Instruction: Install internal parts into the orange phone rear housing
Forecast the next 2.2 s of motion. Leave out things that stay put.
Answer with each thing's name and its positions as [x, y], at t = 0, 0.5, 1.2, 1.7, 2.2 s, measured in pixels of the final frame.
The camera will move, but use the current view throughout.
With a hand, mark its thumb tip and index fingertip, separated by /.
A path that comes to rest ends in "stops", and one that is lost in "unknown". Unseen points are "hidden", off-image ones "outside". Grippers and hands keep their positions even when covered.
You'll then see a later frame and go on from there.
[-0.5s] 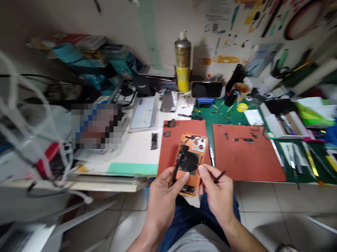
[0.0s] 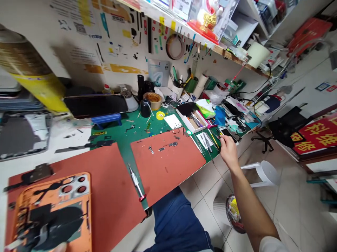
orange phone rear housing: [83, 228] [76, 227] [101, 224] [101, 223] [97, 224]
right hand: [216, 137]/[217, 136] [214, 136]/[216, 137] [115, 213]/[118, 212] [116, 214]/[116, 212] [114, 215]/[115, 214]

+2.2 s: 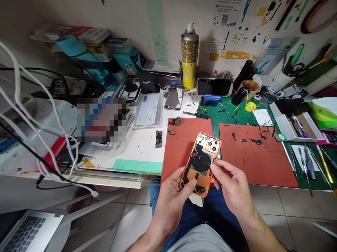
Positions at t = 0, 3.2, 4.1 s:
orange phone rear housing: [200, 164] [208, 156] [197, 154]
left hand: [199, 177]/[198, 167] [200, 160]/[191, 156] [188, 181]/[192, 170]

